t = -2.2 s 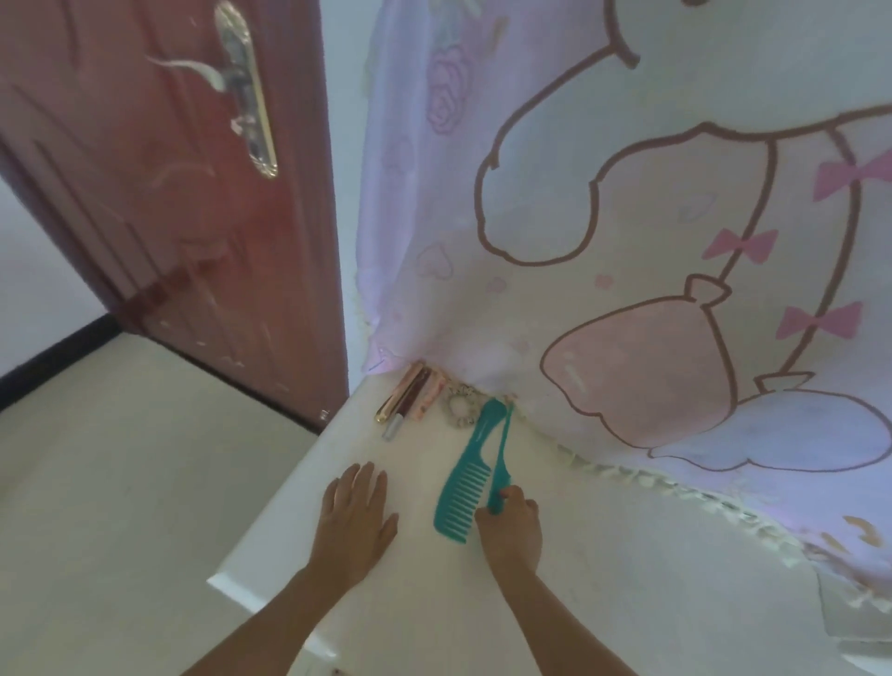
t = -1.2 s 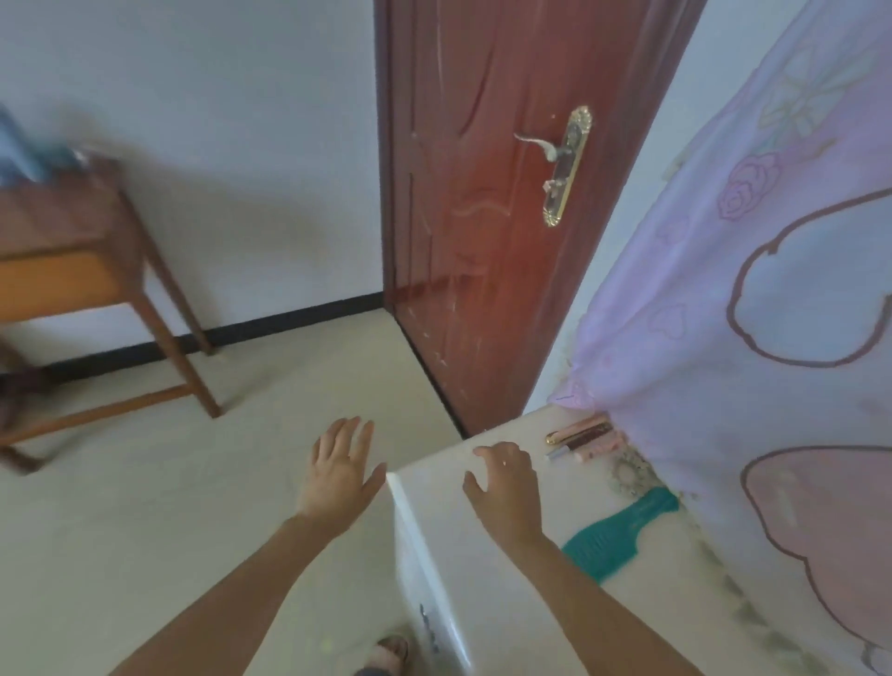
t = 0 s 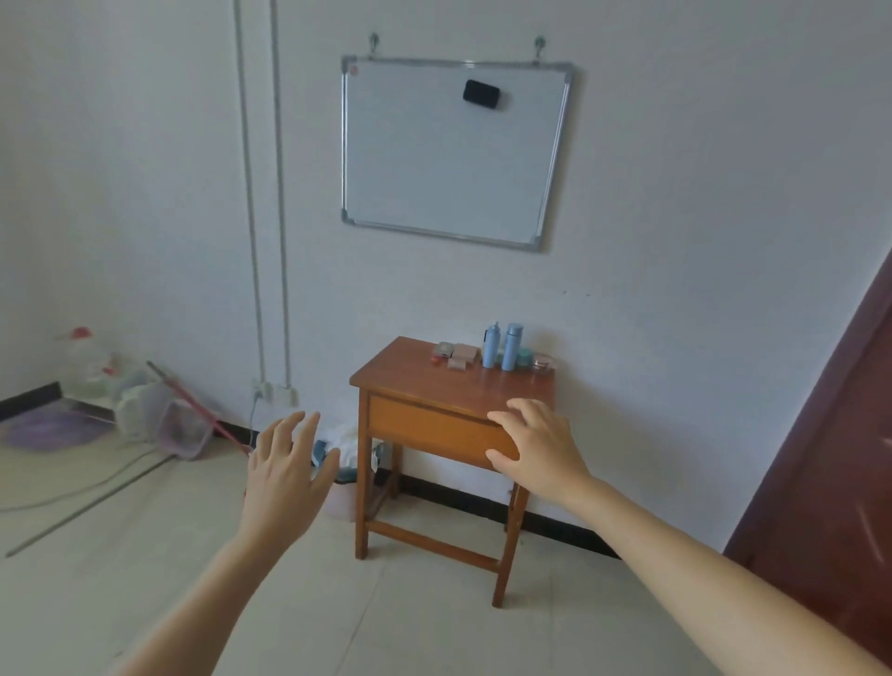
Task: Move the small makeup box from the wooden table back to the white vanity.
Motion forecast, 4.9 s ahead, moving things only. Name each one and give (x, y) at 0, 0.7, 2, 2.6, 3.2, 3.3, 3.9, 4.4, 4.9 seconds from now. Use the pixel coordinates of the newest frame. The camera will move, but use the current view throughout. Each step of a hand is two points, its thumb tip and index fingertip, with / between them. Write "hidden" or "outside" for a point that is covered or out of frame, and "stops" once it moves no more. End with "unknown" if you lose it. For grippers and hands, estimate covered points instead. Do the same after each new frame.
small round red makeup pot: (436, 361) (436, 361) (436, 361) (437, 361) (436, 354) (442, 354) (461, 416) (479, 495) (694, 675)
small square makeup box: (457, 364) (457, 364) (457, 364) (457, 363) (465, 374) (466, 377) (454, 473) (380, 627) outside
left hand: (329, 457)/(312, 420) (399, 342)/(379, 332) (421, 353)/(418, 348) (435, 371)/(437, 362) (435, 358)/(444, 351) (439, 360)/(450, 353) (457, 424)/(476, 422) (472, 517)/(498, 512) outside
right hand: (484, 443)/(486, 403) (467, 349)/(468, 332) (443, 359)/(457, 354) (442, 374)/(457, 358) (453, 376)/(470, 366) (452, 380)/(471, 370) (430, 488)/(463, 456) (367, 617)/(405, 642) outside

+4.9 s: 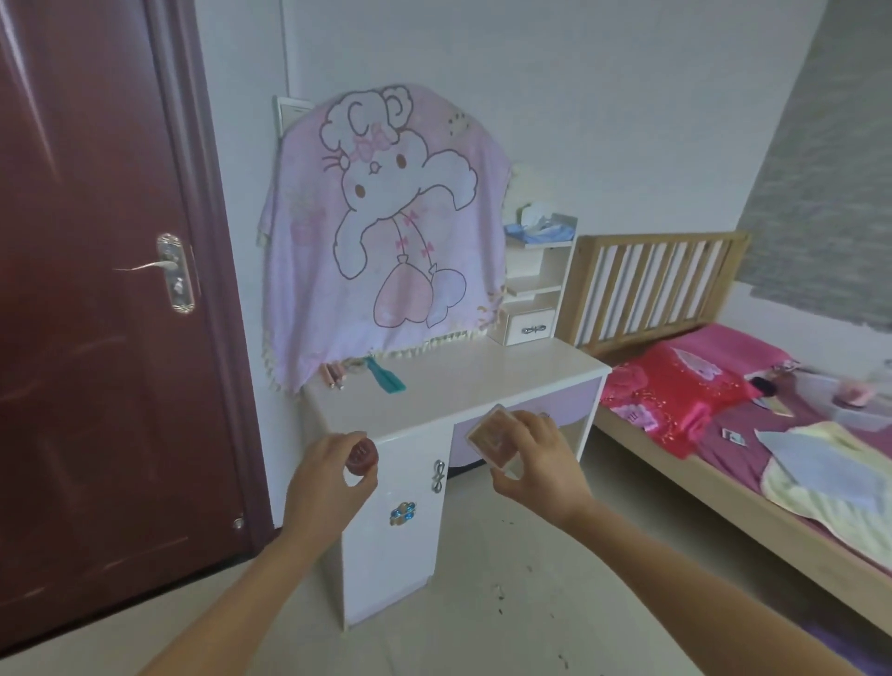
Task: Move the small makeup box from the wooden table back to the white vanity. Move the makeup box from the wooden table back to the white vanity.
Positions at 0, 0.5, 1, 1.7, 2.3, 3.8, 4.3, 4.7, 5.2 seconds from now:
small round red makeup pot: (361, 456) (438, 399) (463, 380) (399, 351) (388, 358) (385, 355) (385, 355) hidden hidden
small square makeup box: (496, 436) (543, 398) (531, 370) (440, 341) (422, 350) (406, 346) hidden hidden hidden
left hand: (371, 463)/(365, 444) (445, 409)/(439, 390) (468, 390)/(462, 375) (403, 355)/(396, 346) (388, 363)/(384, 359) (375, 408)/(366, 424) (369, 467)/(343, 479) (463, 599)/(428, 652) unknown
right hand: (494, 471)/(495, 414) (540, 422)/(539, 386) (532, 386)/(525, 363) (439, 352)/(437, 343) (421, 358)/(419, 357) (395, 395)/(386, 381) (371, 423)/(351, 428) (378, 531)/(343, 513) outside

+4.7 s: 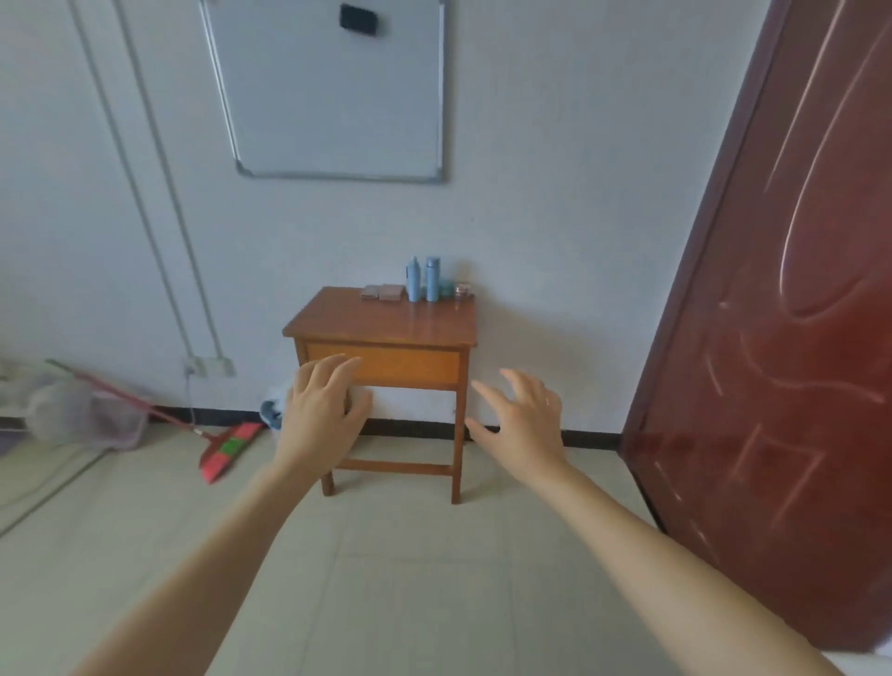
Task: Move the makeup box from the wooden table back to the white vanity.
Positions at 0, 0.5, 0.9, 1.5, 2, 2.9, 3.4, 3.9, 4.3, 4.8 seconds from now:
left hand: (367, 384)/(357, 355) (179, 283)/(169, 252) (169, 226)/(163, 201) (141, 195)/(138, 179) (258, 219)/(263, 208) (340, 270)/(340, 266) (348, 294)/(348, 291) (355, 288)/(348, 284) (377, 291)/(362, 285) (363, 298)/(351, 287)
right hand: (471, 436)/(478, 399) (306, 295)/(309, 256) (266, 256)/(271, 236) (229, 220)/(231, 199) (318, 250)/(325, 234) (369, 288)/(378, 281) (370, 300)/(377, 296) (372, 311)/(383, 301) (374, 310)/(384, 298) (377, 314)/(390, 301)

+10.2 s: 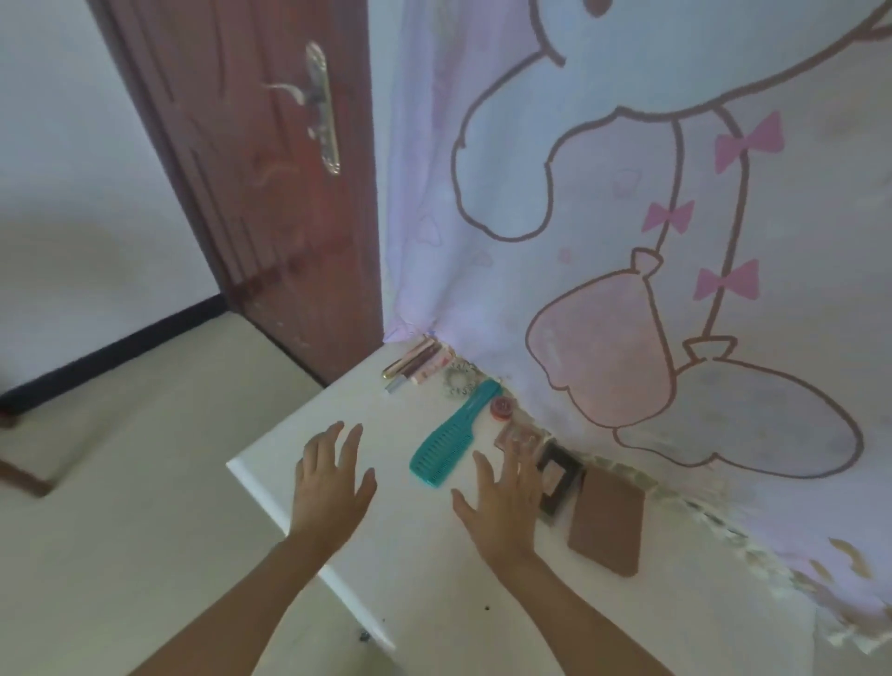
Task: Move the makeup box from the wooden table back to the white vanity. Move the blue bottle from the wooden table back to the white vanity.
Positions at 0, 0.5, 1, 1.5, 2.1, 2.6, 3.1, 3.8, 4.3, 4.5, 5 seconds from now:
left hand: (368, 470)/(352, 434) outside outside unknown
right hand: (453, 514)/(478, 474) (35, 544)/(39, 501) outside outside outside outside outside outside outside outside outside

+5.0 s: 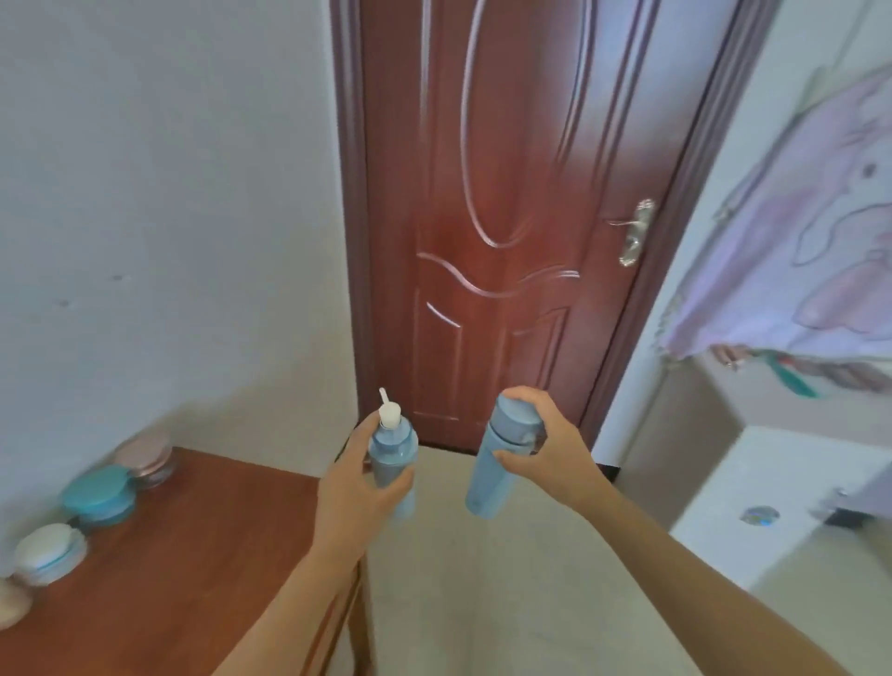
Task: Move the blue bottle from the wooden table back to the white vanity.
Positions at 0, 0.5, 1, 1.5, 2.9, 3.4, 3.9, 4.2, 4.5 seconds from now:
blue pump bottle: (393, 463) (860, 515) outside outside outside outside stops
blue bottle with round cap: (502, 454) outside outside outside outside outside stops
left hand: (414, 470)/(388, 412) outside/(861, 455) outside outside outside outside outside outside outside
right hand: (495, 452)/(501, 396) outside outside outside outside outside outside outside outside

